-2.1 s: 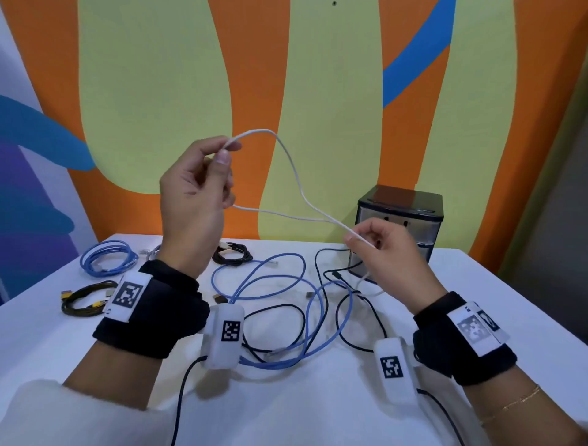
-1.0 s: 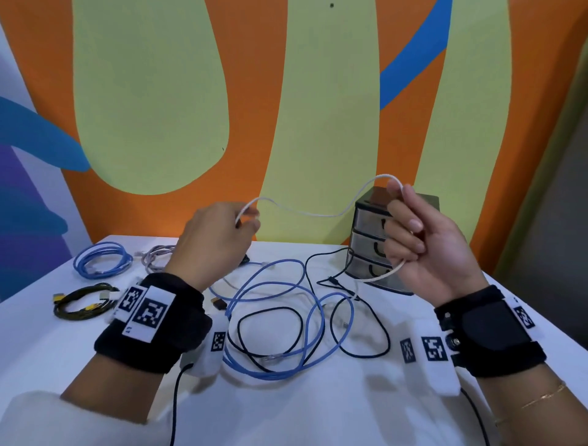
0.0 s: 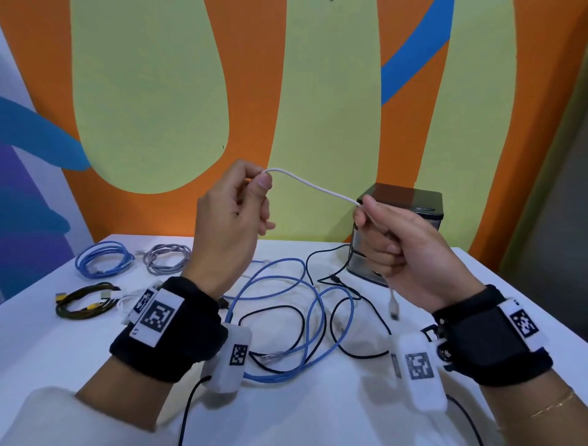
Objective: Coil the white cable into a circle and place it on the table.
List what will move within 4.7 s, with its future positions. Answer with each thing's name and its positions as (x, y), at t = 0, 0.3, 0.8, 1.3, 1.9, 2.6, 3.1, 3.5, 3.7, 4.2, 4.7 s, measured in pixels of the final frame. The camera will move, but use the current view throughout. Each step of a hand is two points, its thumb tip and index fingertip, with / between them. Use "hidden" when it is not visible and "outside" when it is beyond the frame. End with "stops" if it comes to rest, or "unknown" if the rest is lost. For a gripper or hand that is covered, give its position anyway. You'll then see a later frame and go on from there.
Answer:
white USB cable: (312, 186) (323, 193) (360, 252) (333, 237) (352, 216) (336, 239) (352, 226) (347, 248) (329, 256) (315, 257) (337, 247)
left hand: (264, 175)/(267, 190) (291, 204)/(293, 215) (354, 286)/(326, 302) (323, 226)/(303, 233) (318, 237)/(319, 250) (320, 221)/(311, 231) (318, 241)/(307, 258) (331, 254)/(327, 258) (310, 238)/(305, 234) (313, 225)/(313, 223) (329, 249)/(334, 214)
right hand: (371, 201)/(366, 225) (367, 202)/(349, 222) (360, 210)/(342, 201) (336, 230)/(319, 251) (375, 199)/(338, 189) (342, 231)/(320, 227) (376, 201)/(338, 189) (343, 232)/(326, 218) (324, 242)/(309, 267) (336, 230)/(356, 257) (354, 212)/(355, 236)

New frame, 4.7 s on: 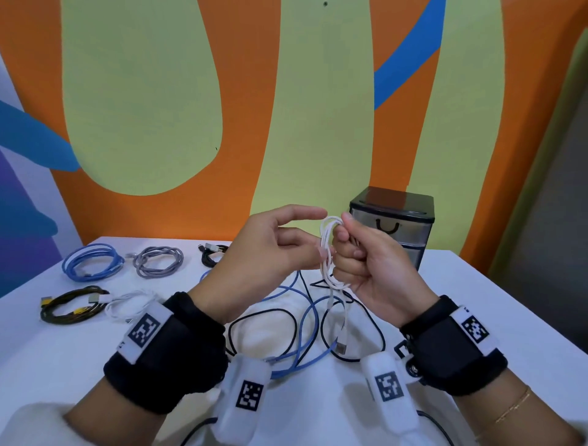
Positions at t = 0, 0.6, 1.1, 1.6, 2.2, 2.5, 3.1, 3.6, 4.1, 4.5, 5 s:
white USB cable: (329, 250) (329, 267) (332, 243) (332, 243) (330, 241) (337, 242) (335, 241) (348, 230) (337, 229) (328, 224) (339, 218)
left hand: (322, 252)/(327, 217) (335, 260)/(341, 254) (307, 231)/(320, 229) (312, 238)/(319, 236) (323, 241)/(313, 218) (327, 238)/(330, 214) (339, 261)/(324, 212) (303, 229)/(304, 243) (323, 250)/(333, 244) (321, 234)/(322, 229) (356, 286)/(333, 242)
right hand: (347, 215)/(347, 239) (335, 221)/(317, 251) (356, 209)/(337, 234) (356, 208)/(347, 225) (353, 208)/(350, 234) (351, 209)/(347, 235) (352, 211)/(348, 232) (370, 207)/(364, 223) (359, 208)/(345, 225) (352, 215)/(342, 232) (364, 209)/(352, 222)

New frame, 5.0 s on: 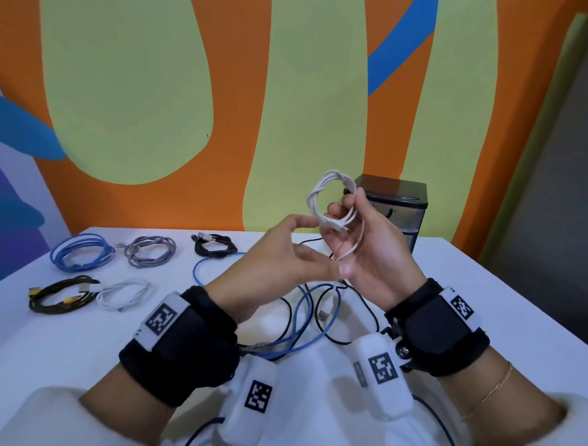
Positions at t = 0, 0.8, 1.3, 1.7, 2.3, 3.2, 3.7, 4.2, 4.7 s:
white USB cable: (334, 202) (325, 202) (315, 245) (309, 259) (312, 248) (310, 251) (296, 259) (301, 251) (314, 250)
left hand: (350, 269)/(327, 226) (295, 208)/(299, 210) (304, 225)/(297, 245) (294, 227)/(284, 228) (274, 212)/(280, 230) (293, 225)/(294, 223) (303, 254)/(299, 246) (286, 219)/(286, 234) (278, 208)/(283, 213)
right hand: (359, 193)/(346, 207) (354, 195)/(339, 202) (318, 222)/(310, 202) (311, 231)/(304, 254) (321, 236)/(323, 237) (325, 227)/(311, 240) (308, 230)/(296, 243) (314, 222)/(300, 227) (327, 223)/(315, 240)

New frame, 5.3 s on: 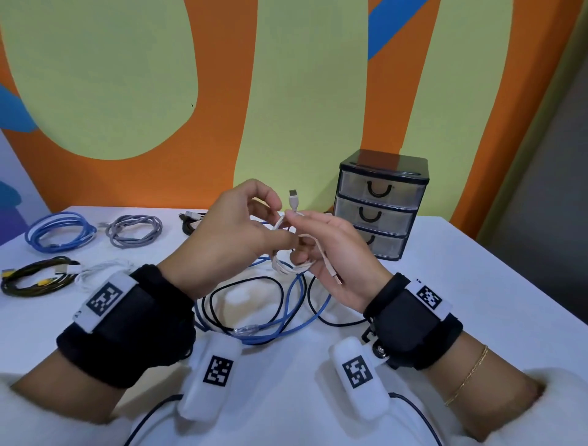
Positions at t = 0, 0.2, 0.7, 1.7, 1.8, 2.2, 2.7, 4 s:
white USB cable: (292, 245) (283, 244) (281, 246) (278, 244) (276, 253) (267, 246) (271, 247) (280, 254)
left hand: (294, 241)/(279, 214) (279, 227)/(279, 226) (277, 229)/(287, 228) (278, 213)/(288, 214) (282, 224)/(288, 237) (271, 219)/(267, 237) (276, 213)/(274, 233) (279, 229)/(270, 233)
right hand: (287, 219)/(277, 226) (286, 225)/(270, 226) (294, 223)/(274, 219) (307, 218)/(297, 214) (305, 215)/(302, 214) (300, 224)/(291, 223) (290, 236)/(288, 235) (287, 251)/(283, 234)

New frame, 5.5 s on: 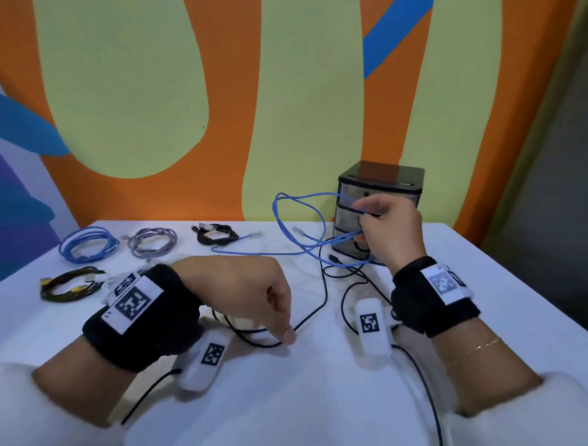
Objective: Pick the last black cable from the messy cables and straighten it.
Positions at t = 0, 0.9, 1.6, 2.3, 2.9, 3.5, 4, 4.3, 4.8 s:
long black cable: (308, 317) (322, 168) (292, 127) (326, 183) (336, 123) (257, 152) (317, 207) (285, 92) (245, 98)
loose blue network cable: (311, 230) (315, 261) (354, 273) (374, 256) (370, 272) (365, 253) (360, 257) (342, 247) (339, 248)
left hand: (296, 337)/(283, 328) (286, 72)/(286, 98) outside/(226, 29) (261, 143)/(247, 159) (295, 33)/(295, 76) (144, 37)/(152, 62) (358, 149)/(339, 167) outside/(203, 3) outside/(130, 1)
right hand: (370, 220)/(351, 207) (349, 168)/(317, 164) (313, 215)/(309, 235) (391, 159)/(375, 164) (343, 181)/(336, 198) (363, 172)/(347, 183) (360, 167)/(360, 202) (339, 192)/(330, 211) (363, 178)/(361, 193)

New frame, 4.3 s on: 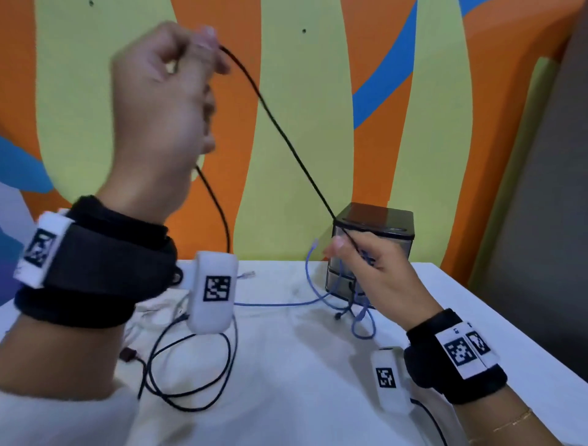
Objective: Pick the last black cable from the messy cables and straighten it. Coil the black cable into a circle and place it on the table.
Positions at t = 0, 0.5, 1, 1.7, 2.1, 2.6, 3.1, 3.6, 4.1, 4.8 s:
long black cable: (289, 147) (248, 150) (231, 165) (271, 172) (357, 245) (307, 210) (328, 219) (353, 241) (306, 238) (351, 244)
loose blue network cable: (345, 299) (340, 299) (277, 354) stops
left hand: (210, 35)/(219, 71) (128, 38)/(146, 62) (150, 94)/(170, 104) (231, 167)/(234, 179) (329, 281)/(332, 283) (291, 166)/(290, 170) (310, 225)/(303, 238) (337, 251)/(328, 264) (297, 172)/(280, 177) (344, 235)/(338, 246)
right hand: (338, 240)/(329, 258) (361, 226)/(359, 240) (325, 260)/(310, 271) (350, 162)/(317, 156) (371, 194)/(357, 181) (323, 222)/(298, 212) (360, 200)/(332, 183) (361, 204)/(361, 184) (323, 222)/(297, 231) (349, 208)/(340, 190)

